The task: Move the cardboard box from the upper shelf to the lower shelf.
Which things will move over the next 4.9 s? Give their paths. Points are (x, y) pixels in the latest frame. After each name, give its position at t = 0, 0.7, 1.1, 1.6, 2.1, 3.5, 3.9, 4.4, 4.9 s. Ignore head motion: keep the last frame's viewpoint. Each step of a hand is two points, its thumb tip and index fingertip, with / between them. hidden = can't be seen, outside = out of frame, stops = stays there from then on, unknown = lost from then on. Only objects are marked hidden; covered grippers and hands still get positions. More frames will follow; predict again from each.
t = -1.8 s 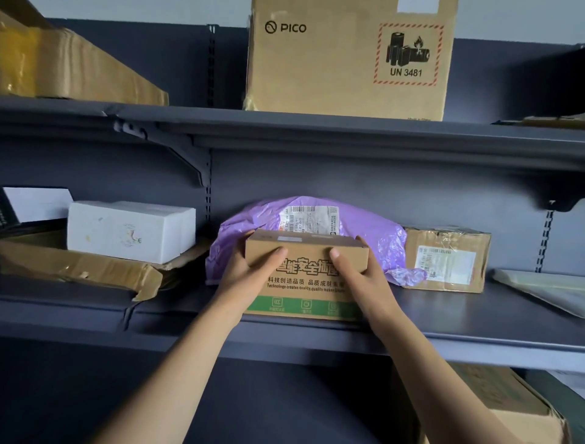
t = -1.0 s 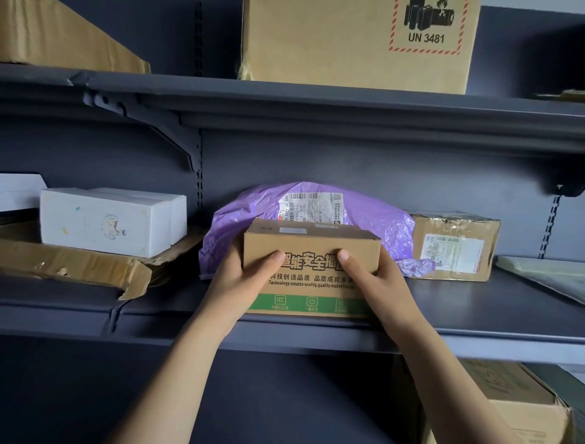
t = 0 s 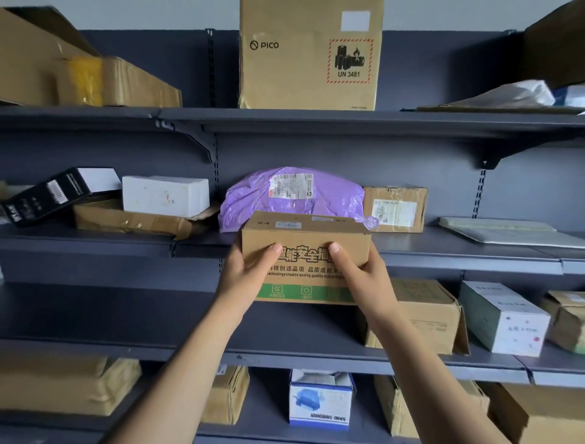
small brown cardboard box with green bottom stripe: (305, 259) (295, 322) (289, 305) (292, 306) (289, 299) stops
left hand: (280, 247)/(269, 235) (277, 305)/(259, 300) (275, 300)/(251, 294) (276, 313)/(263, 291) (273, 307)/(258, 289) (135, 192)/(130, 180) (133, 176)/(120, 161) (148, 185)/(138, 169) (154, 194)/(145, 176)
right hand: (332, 247)/(336, 235) (312, 313)/(317, 307) (302, 304)/(308, 292) (302, 312)/(312, 296) (312, 303)/(331, 292) (162, 195)/(194, 175) (164, 179)/(199, 169) (161, 189)/(179, 188) (169, 194)/(179, 189)

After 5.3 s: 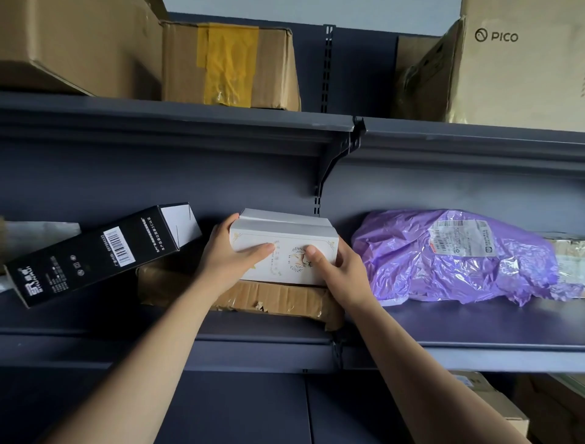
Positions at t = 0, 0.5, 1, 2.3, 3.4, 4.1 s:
small white cardboard box: (283, 247) (315, 255) (400, 430) (299, 421) (293, 424) (293, 424)
left hand: (274, 245)/(241, 213) (308, 265)/(263, 205) outside/(316, 356) outside/(264, 393) outside outside/(77, 365)
right hand: (310, 248)/(312, 235) (354, 261)/(357, 245) outside/(503, 374) outside/(336, 398) outside outside/(209, 336)

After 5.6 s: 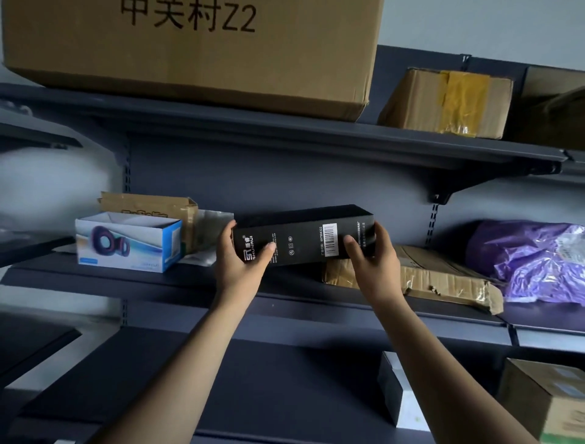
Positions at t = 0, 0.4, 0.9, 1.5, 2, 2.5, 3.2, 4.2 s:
black product box with barcode: (303, 237) (343, 255) (384, 365) (320, 419) (298, 381) (298, 382) (303, 385) (303, 385)
left hand: (272, 245)/(237, 222) (306, 258)/(262, 223) (341, 368)/(276, 307) (282, 415)/(247, 373) (264, 382)/(246, 365) (267, 388)/(250, 368) (257, 438)/(237, 399) (98, 234)/(96, 205)
right hand: (347, 238)/(362, 224) (407, 264)/(417, 252) (475, 393)/(496, 356) (379, 423)/(401, 427) (344, 387)/(354, 399) (341, 391)/(352, 399) outside/(323, 421) (106, 238)/(134, 211)

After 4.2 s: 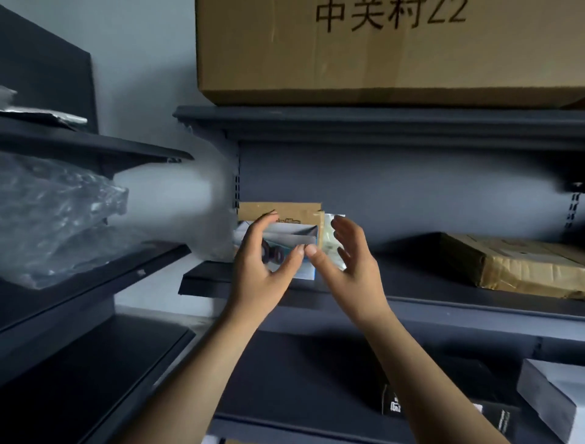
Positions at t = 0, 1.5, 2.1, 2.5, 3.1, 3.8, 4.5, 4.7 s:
blue-and-white webcam box paired with a small brown carton: (282, 242) (277, 241) (280, 239) (303, 259) (348, 378) (293, 373) (285, 357) (284, 360)
left hand: (299, 246)/(280, 217) (267, 245)/(249, 217) (268, 244)/(254, 215) (285, 265)/(273, 230) (318, 378)/(305, 343) (274, 375)/(262, 350) (274, 371)/(256, 328) (270, 376)/(257, 332)
right hand: (308, 249)/(329, 221) (281, 244)/(301, 218) (288, 233)/(311, 218) (324, 258)/(343, 238) (388, 390)/(404, 351) (304, 369)/(322, 362) (290, 374)/(318, 339) (288, 375)/(315, 342)

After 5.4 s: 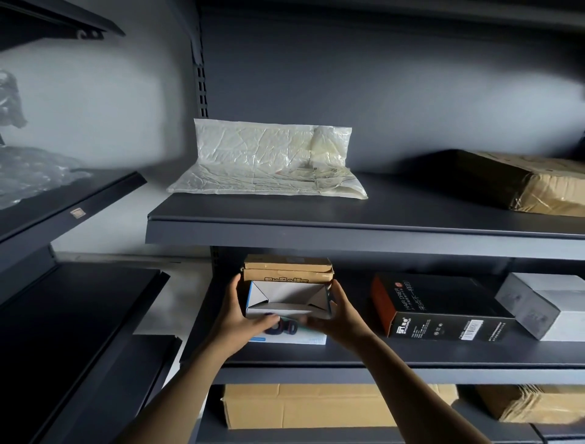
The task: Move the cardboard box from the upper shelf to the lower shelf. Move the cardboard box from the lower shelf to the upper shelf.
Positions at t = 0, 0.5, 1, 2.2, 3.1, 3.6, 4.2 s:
left hand: (276, 317)/(240, 273) (289, 305)/(256, 275) (576, 430)/(485, 333) outside unknown
right hand: (297, 322)/(315, 284) (331, 312)/(354, 276) outside unknown

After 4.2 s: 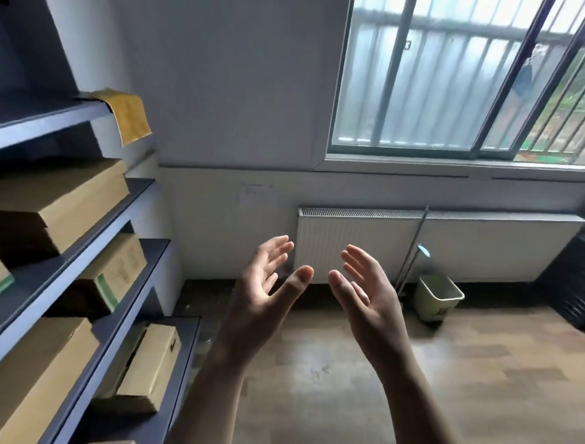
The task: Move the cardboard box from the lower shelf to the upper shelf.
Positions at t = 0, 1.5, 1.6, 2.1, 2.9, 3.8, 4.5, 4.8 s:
brown cardboard box with red handwriting and green print: (108, 273) (108, 273) (108, 273) (108, 273) (108, 273) (116, 272) (139, 271) (171, 265)
left hand: (309, 270)/(292, 235) (233, 132)/(220, 129) (213, 135)/(199, 133) (156, 152)/(132, 151) (178, 185)/(151, 203) (123, 254)/(83, 276) (146, 253)/(115, 272) (172, 248)/(155, 258)
right hand: (334, 277)/(345, 244) (245, 133)/(246, 127) (225, 134)/(224, 129) (163, 146)/(149, 141) (180, 183)/(170, 183) (133, 231)/(129, 223) (159, 236)/(154, 228) (183, 224)/(176, 216)

